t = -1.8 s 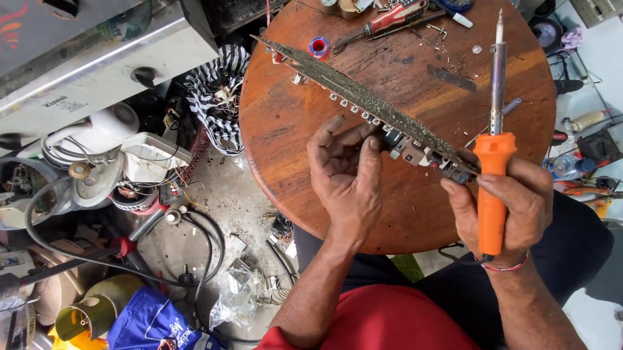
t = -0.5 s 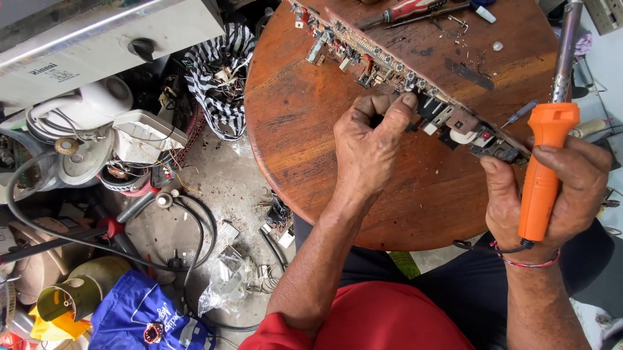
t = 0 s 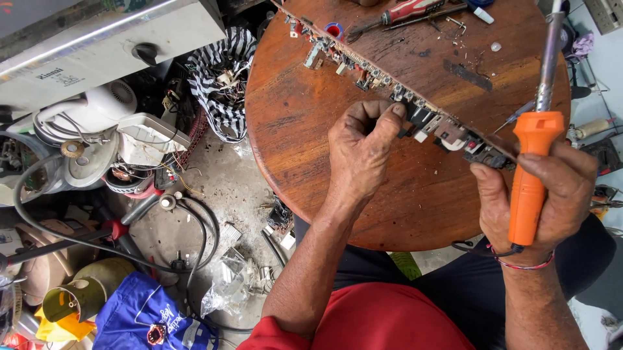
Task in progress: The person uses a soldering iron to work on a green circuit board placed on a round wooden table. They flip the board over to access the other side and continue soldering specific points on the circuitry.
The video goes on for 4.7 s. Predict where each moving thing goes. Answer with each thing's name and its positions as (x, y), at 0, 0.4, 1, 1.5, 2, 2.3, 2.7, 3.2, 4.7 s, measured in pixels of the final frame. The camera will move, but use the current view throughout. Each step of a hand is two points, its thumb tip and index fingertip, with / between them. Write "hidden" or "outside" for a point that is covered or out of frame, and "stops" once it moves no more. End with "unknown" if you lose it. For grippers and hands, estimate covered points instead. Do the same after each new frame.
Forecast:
green circuit board: (389, 87) (374, 115) (374, 139) (384, 130) (371, 131) (363, 132) (345, 137) (342, 136) (347, 134)
orange-handled soldering iron: (538, 131) (475, 188) (454, 212) (470, 200) (460, 191) (474, 206) (461, 243) (445, 244) (422, 224)
left hand: (398, 108)/(397, 118) (371, 153)/(367, 149) (353, 195)/(358, 184) (353, 182)/(351, 171) (353, 193)/(351, 185) (348, 194)/(348, 190) (356, 209)/(360, 199) (342, 207)/(345, 211) (372, 203)/(374, 193)
right hand: (480, 169)/(531, 160) (443, 216)/(467, 217) (446, 228)/(450, 233) (461, 217)/(464, 221) (457, 205)/(458, 211) (446, 237)/(473, 229) (458, 276)/(474, 258) (444, 276)/(458, 255) (422, 250)/(432, 232)

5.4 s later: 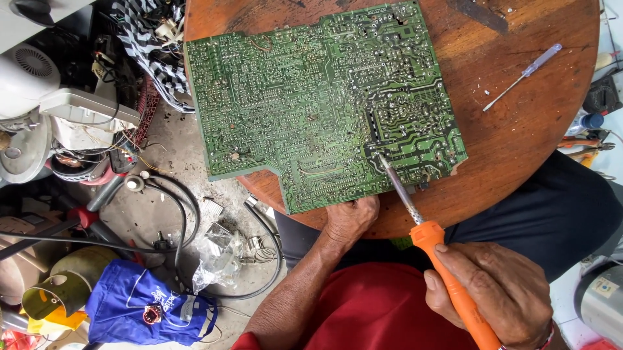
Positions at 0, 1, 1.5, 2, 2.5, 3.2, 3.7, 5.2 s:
orange-handled soldering iron: (427, 236) (426, 231) (425, 227) (426, 224) (417, 231) (423, 222) (451, 179) (429, 225)
left hand: (357, 190)/(358, 180) (345, 197)/(356, 208) (346, 188)/(353, 199) (351, 195)/(357, 198) (345, 190)/(353, 194) (352, 196)/(358, 200) (347, 193)/(353, 190) (352, 195)/(357, 187)
right hand: (428, 270)/(438, 248) (427, 266)/(439, 241) (425, 260)/(439, 238) (428, 257)/(440, 233) (423, 265)/(433, 241) (439, 255)/(441, 229) (487, 192)/(472, 170) (444, 261)/(450, 232)

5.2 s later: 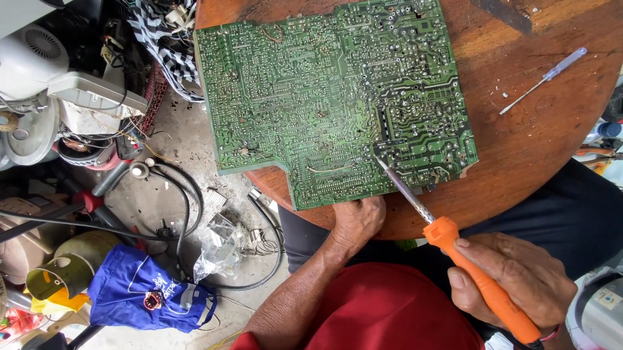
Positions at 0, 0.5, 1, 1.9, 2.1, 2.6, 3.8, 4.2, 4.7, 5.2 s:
green circuit board: (336, 100) (337, 101) (342, 98) (349, 98) stops
orange-handled soldering iron: (442, 232) (456, 208) (454, 190) (522, 224) (556, 240) (592, 262) (594, 243) (591, 266) (564, 238) (563, 238)
small black box-shaped component: hidden hidden hidden (429, 247) (460, 243) (496, 263) (497, 260) (493, 266) stops
left hand: (361, 195)/(366, 187) (359, 190)/(363, 182) (363, 189)/(363, 178) (436, 264)/(435, 241) (466, 268)/(465, 236) (490, 268)/(484, 225) (480, 274)/(476, 220) (480, 273)/(478, 242) (496, 282)/(487, 251) (474, 271)/(482, 255)
right hand: (455, 269)/(463, 241) (484, 231)/(477, 208) (432, 226)/(450, 218) (471, 259)/(490, 249) (499, 272)/(532, 268) (517, 290)/(563, 293) (526, 280)/(578, 274) (506, 292)/(561, 302) (509, 274)/(554, 272) (490, 281)/(552, 274)

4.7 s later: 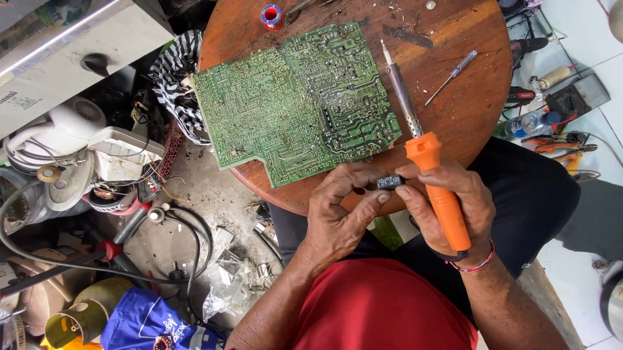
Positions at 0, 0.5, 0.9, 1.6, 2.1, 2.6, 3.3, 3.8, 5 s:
orange-handled soldering iron: (423, 150) (420, 148) (424, 147) (429, 147) (424, 150) (423, 150) (421, 151) (433, 152) (453, 151)
small black box-shaped component: (388, 182) (390, 183) (389, 180) (346, 161) (345, 163) (345, 163) (345, 162) (330, 145) (351, 155)
left hand: (392, 193)/(384, 174) (382, 194)/(380, 177) (383, 190)/(383, 176) (345, 170)/(335, 161) (346, 171)/(335, 163) (345, 171)/(336, 164) (346, 172)/(336, 164) (329, 157)/(326, 150) (348, 159)/(341, 142)
right hand: (403, 189)/(422, 174) (390, 196)/(417, 173) (404, 182)/(430, 170) (412, 186)/(428, 173) (408, 187)/(424, 174) (407, 186)/(423, 175) (407, 188)/(421, 177) (418, 187)/(434, 177) (436, 186)/(453, 176)

